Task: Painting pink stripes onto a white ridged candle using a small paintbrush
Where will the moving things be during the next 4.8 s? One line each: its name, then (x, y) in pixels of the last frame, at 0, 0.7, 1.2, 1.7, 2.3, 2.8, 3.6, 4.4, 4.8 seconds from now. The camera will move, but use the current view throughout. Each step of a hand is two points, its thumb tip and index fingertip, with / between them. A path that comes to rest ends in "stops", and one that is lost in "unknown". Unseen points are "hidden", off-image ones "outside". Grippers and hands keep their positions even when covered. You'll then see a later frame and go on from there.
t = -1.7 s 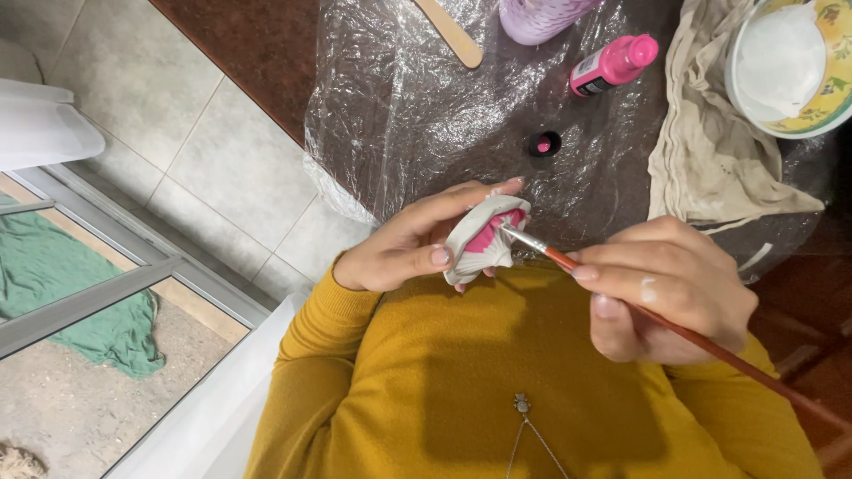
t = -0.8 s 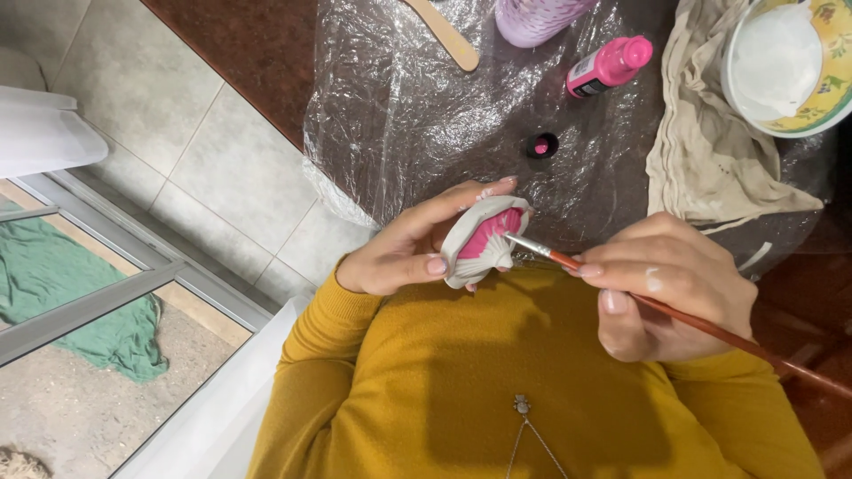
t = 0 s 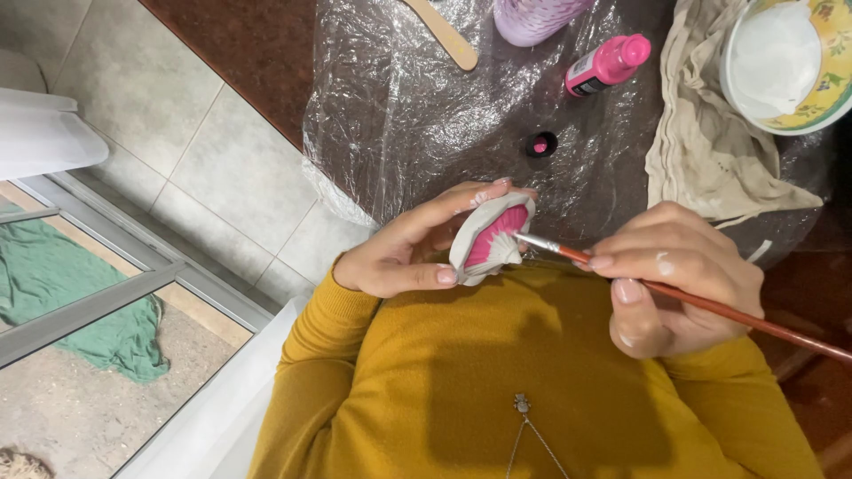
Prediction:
small red-handled paintbrush: (686, 298) (686, 303) (680, 306) (650, 332) (661, 350) (662, 359) (678, 317) (683, 325) (682, 327)
left hand: (455, 277)/(498, 193) (453, 277)/(491, 199) (454, 276)/(498, 192) (450, 277)/(500, 191) (450, 274)/(500, 194) (447, 272)/(505, 196) (444, 269)/(508, 200) stops
right hand: (628, 270)/(608, 262) (629, 274)/(604, 264) (620, 281)/(598, 272) (604, 304)/(584, 290) (603, 314)/(584, 297) (601, 317)/(580, 300) (624, 295)/(600, 285) (624, 300)/(599, 290) (615, 302)/(597, 295)

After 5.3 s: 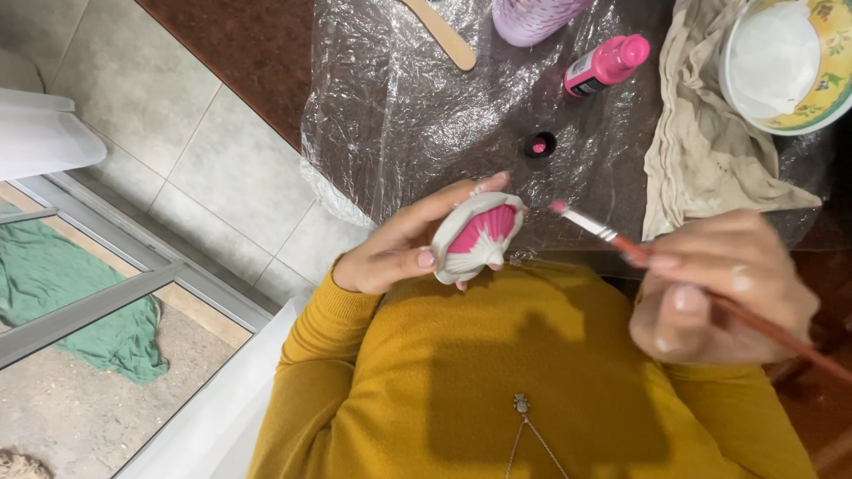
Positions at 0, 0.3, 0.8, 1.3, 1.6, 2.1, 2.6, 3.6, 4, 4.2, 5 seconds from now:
white ridged candle with pink paint: (479, 237) (465, 193) (467, 195) (473, 201) (476, 209) stops
small red-handled paintbrush: (706, 291) (650, 197) (634, 190) (699, 221) (654, 282) (609, 299) (615, 318) (596, 334) (610, 331) (617, 328) (605, 335)
left hand: (434, 259)/(493, 181) (426, 209)/(476, 146) (425, 205)/(481, 151) (433, 206)/(493, 156) (443, 220)/(491, 167) (443, 234)/(497, 176) (449, 237)/(498, 174) (453, 236)/(502, 174) stops
right hand: (686, 270)/(663, 261) (604, 169)/(591, 173) (588, 168)/(581, 169) (643, 192)/(625, 176) (595, 253)/(585, 239) (574, 273)/(558, 258) (568, 282)/(550, 266) (559, 301)/(531, 283) (565, 293)/(542, 273) (569, 290)/(550, 270) (560, 296)/(538, 278)

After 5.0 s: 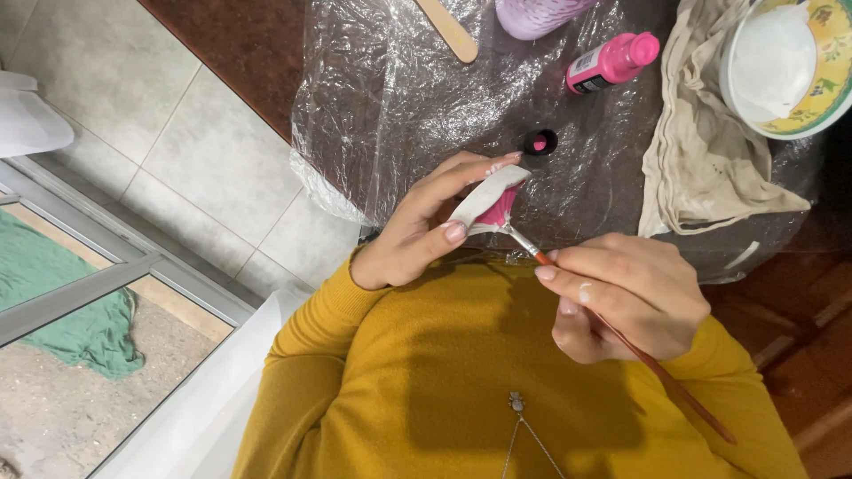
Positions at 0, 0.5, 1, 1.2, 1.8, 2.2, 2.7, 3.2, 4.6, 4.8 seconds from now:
small red-handled paintbrush: (616, 333) (623, 326) (615, 334) (624, 328) (686, 232) (674, 265) (673, 292) (666, 290) (672, 318) (643, 326)
left hand: (466, 225)/(511, 161) (467, 230)/(513, 165) (467, 232)/(511, 166) (465, 229)/(510, 166) (449, 196)/(516, 162) (448, 199)/(515, 163) (454, 200)/(516, 159) (454, 200)/(513, 160) (506, 250)/(456, 171) (504, 243)/(448, 186)
right hand: (572, 293)/(547, 274) (576, 290)/(552, 271) (573, 294)/(549, 275) (578, 288)/(559, 268) (610, 221)/(598, 213) (575, 234)/(557, 230) (575, 247)/(552, 235) (574, 247)/(552, 236) (598, 275)/(602, 259) (574, 284)/(577, 261)

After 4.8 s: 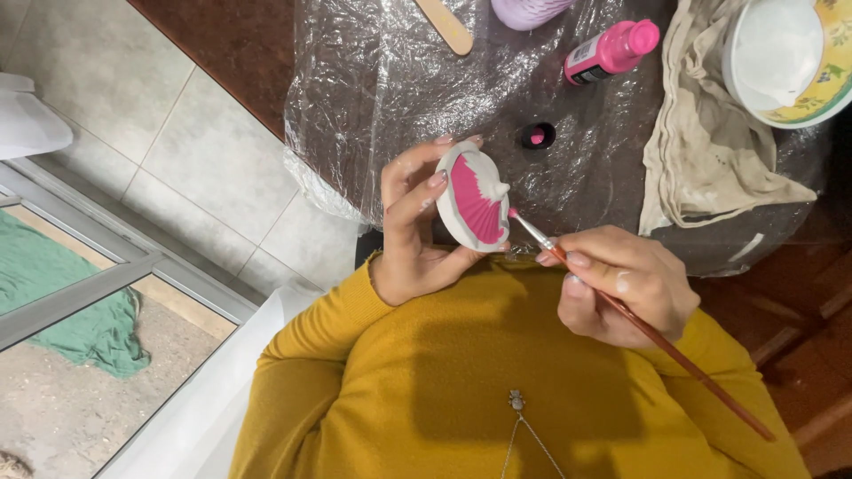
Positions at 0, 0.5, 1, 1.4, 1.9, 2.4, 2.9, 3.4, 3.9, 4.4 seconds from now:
white ridged candle with pink paint: (474, 197) (475, 198) (475, 198) (474, 197) (461, 192) (469, 195) (474, 185) (475, 154) stops
small red-handled paintbrush: (642, 323) (621, 320) (620, 319) (620, 319) (703, 297) (581, 235) (666, 230) (666, 178) (656, 181) (623, 291)
left hand: (499, 241)/(439, 184) (489, 238)/(442, 188) (490, 238)/(443, 185) (491, 239)/(442, 185) (481, 249)/(416, 159) (477, 271)/(437, 148) (435, 232)/(455, 125) (451, 202)/(450, 108) (455, 204)/(456, 107) (445, 199)/(464, 119)
right hand: (571, 281)/(574, 258) (554, 275)/(561, 255) (554, 272)/(557, 253) (550, 271)/(553, 250) (641, 262)/(645, 245) (510, 243)/(538, 229) (626, 228)/(640, 198) (612, 156)/(604, 148) (604, 156)/(592, 151) (588, 260)/(582, 243)

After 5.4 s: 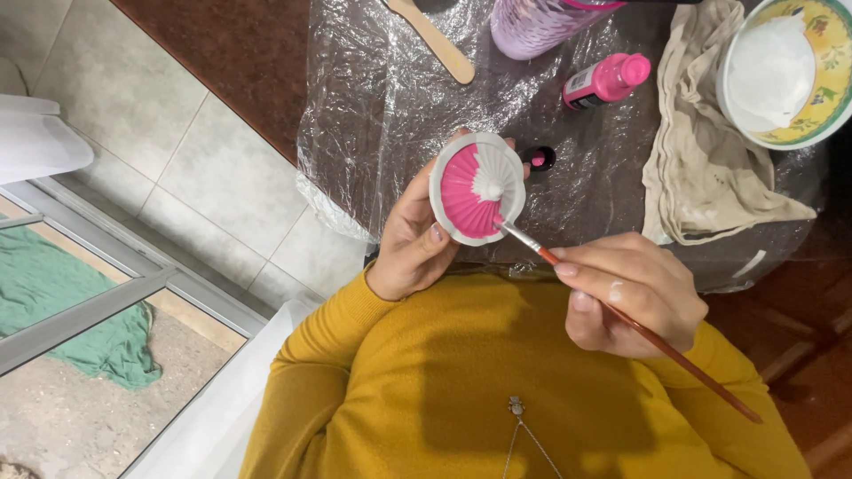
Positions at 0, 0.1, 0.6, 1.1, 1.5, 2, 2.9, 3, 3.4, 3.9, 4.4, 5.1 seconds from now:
white ridged candle with pink paint: (478, 189) (478, 188) (479, 196) (503, 219) (503, 220) (505, 217) (482, 190) (483, 191) (485, 193) stops
small red-handled paintbrush: (628, 321) (619, 317) (668, 306) (678, 242) (680, 280) (677, 301) (618, 319) (634, 329) (675, 242) (670, 251) (666, 257) (681, 258)
left hand: (447, 232)/(461, 145) (447, 232)/(459, 144) (445, 240)/(468, 146) (474, 270)/(495, 174) (476, 272)/(497, 176) (479, 271)/(496, 174) (438, 221)/(470, 146) (438, 222)/(472, 145) (442, 222)/(482, 142) stops
right hand: (578, 280)/(567, 271) (574, 284)/(561, 273) (610, 268)/(592, 261) (607, 238)/(592, 242) (591, 244)/(578, 241) (585, 270)/(573, 264) (572, 290)/(561, 272) (573, 290)/(564, 273) (624, 228)/(600, 231) (590, 233)/(572, 234) (590, 236)/(571, 236) (640, 245)/(617, 239)

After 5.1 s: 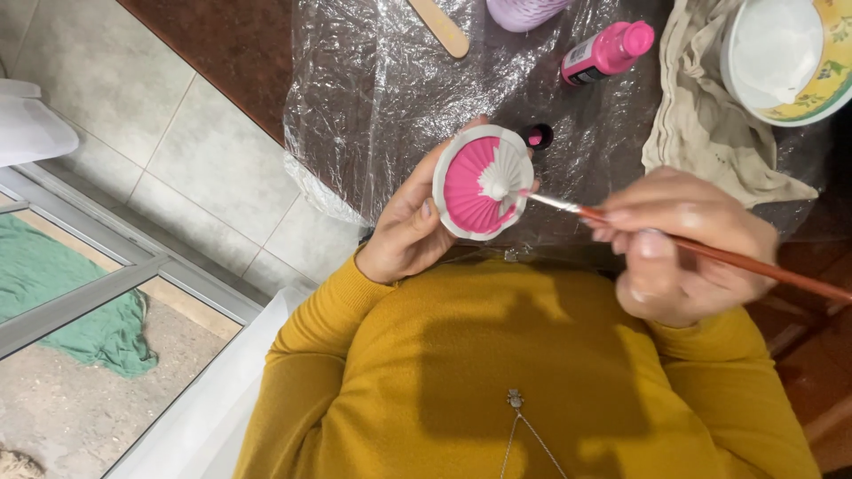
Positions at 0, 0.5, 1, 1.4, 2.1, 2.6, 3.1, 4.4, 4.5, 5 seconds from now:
white ridged candle with pink paint: (483, 182) (490, 229) (507, 215) (442, 148) (466, 150) (474, 158) (440, 140) (437, 160) (439, 163) (470, 173)
small red-handled paintbrush: (686, 243) (550, 207) (595, 184) (737, 188) (644, 170) (713, 168) (689, 230) (626, 200) (625, 190) (769, 277)
left hand: (436, 210)/(477, 130) (432, 221)/(502, 161) (475, 273)/(484, 158) (415, 209)/(443, 121) (444, 204)/(456, 114) (445, 208)/(469, 120) (412, 196)/(427, 116) (401, 221)/(428, 120) (404, 221)/(430, 122) (442, 231)/(464, 124)
right hand: (643, 230)/(619, 225) (489, 287)/(538, 215) (497, 301)/(598, 176) (669, 159)/(647, 152) (587, 145)/(583, 145) (683, 150)/(666, 156) (662, 201)/(641, 182) (558, 182)/(596, 213) (556, 175)/(597, 206) (782, 292)/(744, 203)

